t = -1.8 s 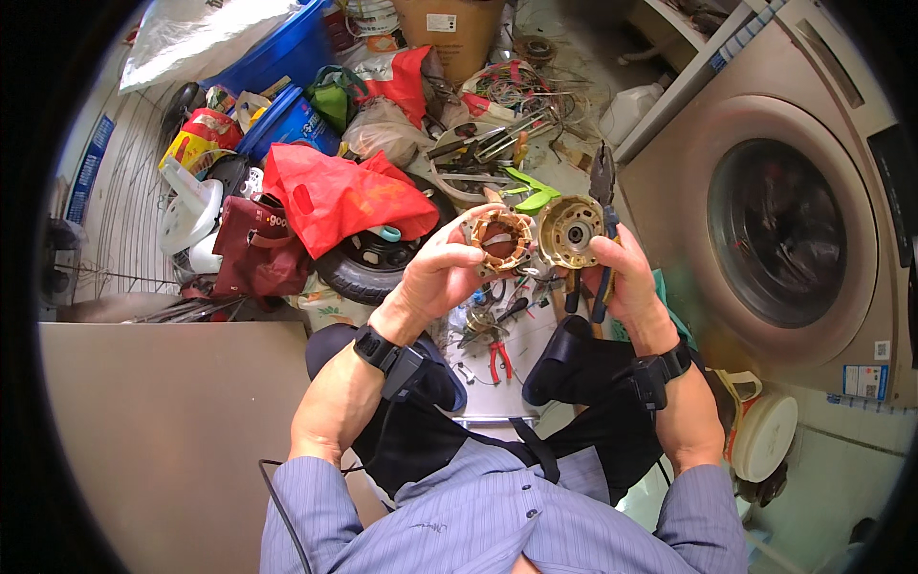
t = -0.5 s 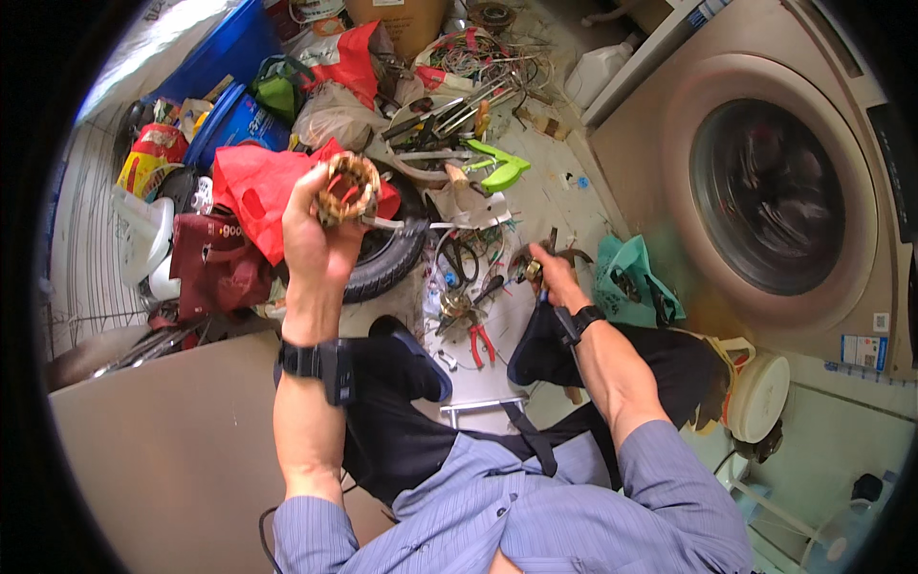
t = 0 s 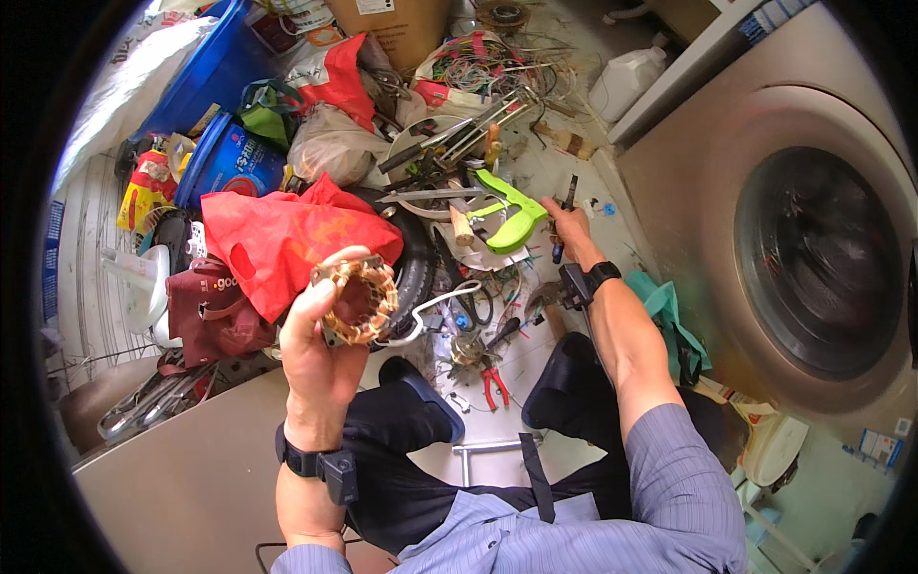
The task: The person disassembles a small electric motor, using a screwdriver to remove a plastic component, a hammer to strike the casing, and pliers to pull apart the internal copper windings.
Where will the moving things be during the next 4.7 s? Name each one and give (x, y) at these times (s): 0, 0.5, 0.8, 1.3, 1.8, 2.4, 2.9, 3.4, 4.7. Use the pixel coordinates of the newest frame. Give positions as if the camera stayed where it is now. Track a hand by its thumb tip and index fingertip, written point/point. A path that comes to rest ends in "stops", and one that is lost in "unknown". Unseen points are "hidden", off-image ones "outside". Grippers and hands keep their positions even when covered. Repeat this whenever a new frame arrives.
copper-wound motor stator with white cord: (359, 300) (345, 298) (350, 295) (350, 294) (362, 312) (276, 287) hidden hidden (475, 293)
round brass-coloured motor end cap: hidden hidden hidden (538, 232) (555, 220) (581, 204) (292, 227) hidden hidden
dark-handled pliers: (567, 210) (560, 204) (566, 227) (562, 284) (561, 295) (560, 309) stops
left hand: (320, 283)/(362, 248) (311, 282)/(344, 252) (310, 277)/(348, 253) (306, 278)/(337, 263) (332, 281)/(362, 272) (259, 264)/(272, 267) (370, 241)/(345, 221) (401, 264)/(373, 223) (466, 319)/(470, 240)
right hand: (546, 199)/(552, 215) (541, 198)/(557, 207) (549, 227)/(561, 230) (555, 292)/(575, 282) (537, 244)/(538, 237) (587, 209)/(593, 207) (319, 213)/(327, 218) (284, 214)/(292, 199) (494, 331)/(496, 309)

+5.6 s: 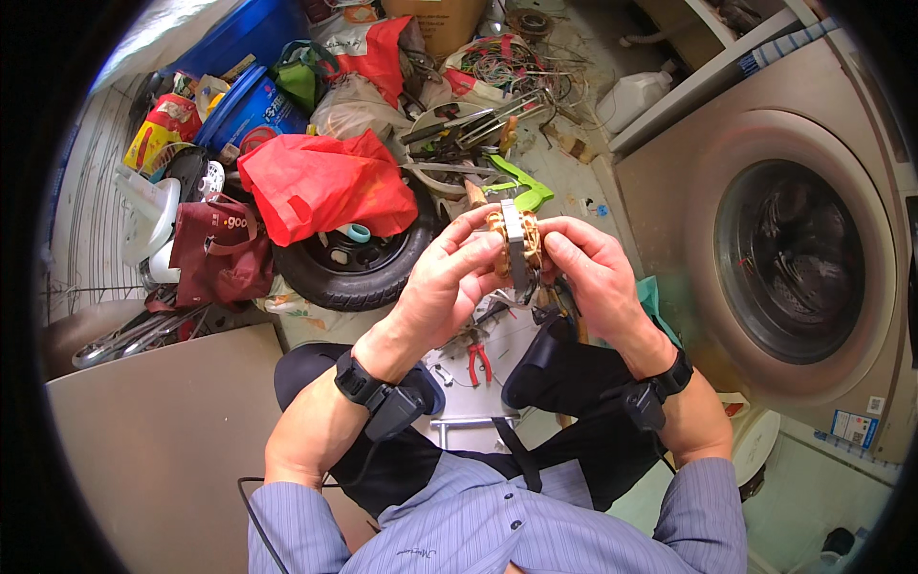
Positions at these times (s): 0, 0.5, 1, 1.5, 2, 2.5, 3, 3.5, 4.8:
copper-wound motor stator with white cord: (515, 245) (495, 238) (506, 249) (503, 250) (510, 257) (517, 243) (520, 228) (476, 212) (271, 166)
left hand: (491, 237)/(503, 209) (463, 216)/(490, 219) (480, 221)/(501, 232) (494, 247)/(493, 224) (486, 241)/(493, 231) (497, 263)/(495, 213) (497, 249)/(495, 204) (450, 190)/(486, 181) (220, 143)/(280, 124)
right hand: (549, 236)/(528, 237) (526, 249)/(526, 235) (520, 256)/(523, 251) (521, 258)/(514, 258) (528, 249)/(513, 254) (545, 238)/(517, 232) (552, 221)/(516, 212) (502, 212)/(490, 180) (550, 260)/(548, 257)

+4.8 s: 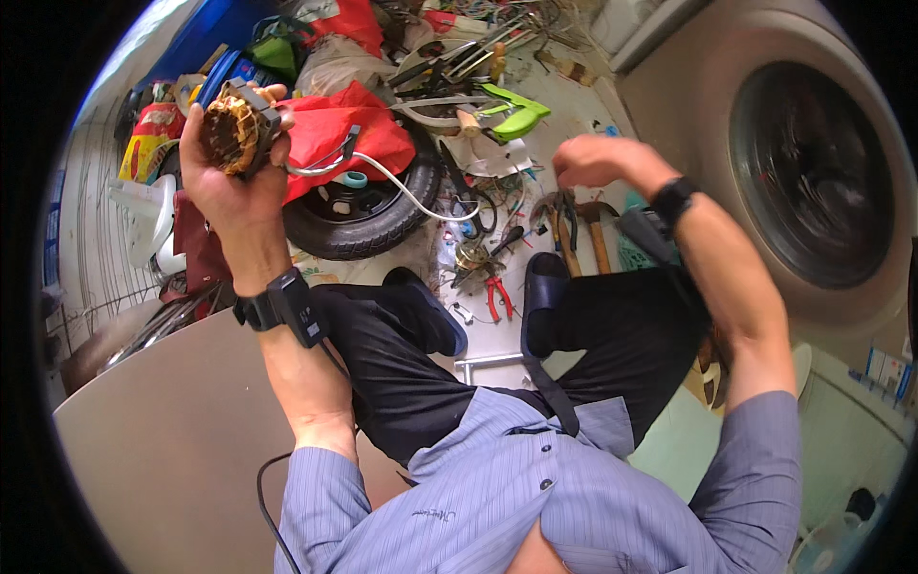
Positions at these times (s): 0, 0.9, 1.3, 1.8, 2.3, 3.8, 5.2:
copper-wound motor stator with white cord: (238, 131) (296, 150) (336, 137) (353, 132) (334, 147) (358, 149) (384, 144)
large dark metal shears: (466, 192) (485, 188) (522, 214) (467, 194) (448, 214) (454, 221) (482, 216)
left hand: (185, 125)/(239, 91) (245, 148)/(287, 119) (299, 130)/(335, 94) (354, 155)/(342, 94) (348, 178)/(337, 99) (349, 170)/(366, 103) (353, 149)/(368, 102)
right hand: (553, 180)/(551, 178) (492, 212)/(500, 204) (554, 231)/(565, 223) (497, 259)/(499, 241) (490, 277)/(502, 272) (492, 265)/(515, 291) (490, 261)/(530, 237)

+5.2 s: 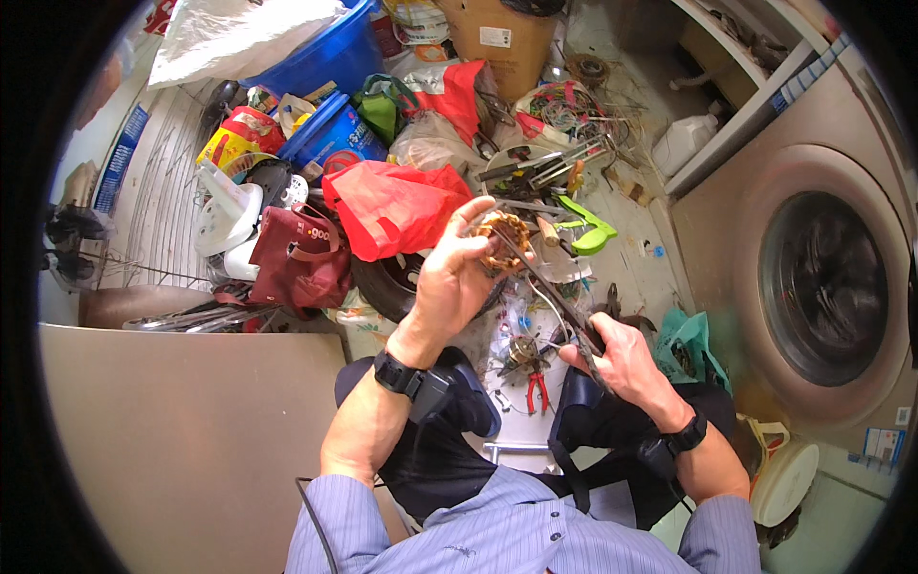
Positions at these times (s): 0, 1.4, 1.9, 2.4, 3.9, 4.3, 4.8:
copper-wound motor stator with white cord: (502, 241) (493, 232) (491, 237) (478, 235) (530, 259) (532, 263) (526, 268)
large dark metal shears: (572, 319) (534, 286) (533, 288) (529, 284) (560, 268) (562, 274) (564, 281)
left hand: (479, 239)/(492, 201) (500, 269)/(478, 205) (517, 269)/(472, 213) (510, 260)/(460, 213) (526, 285)/(524, 227) (526, 284)/(525, 231) (498, 266)/(531, 243)
right hand: (561, 356)/(594, 341) (534, 333)/(570, 303) (521, 344)/(571, 306) (527, 339)/(565, 297) (558, 308)/(577, 297) (568, 321)/(580, 303) (560, 316)/(574, 299)

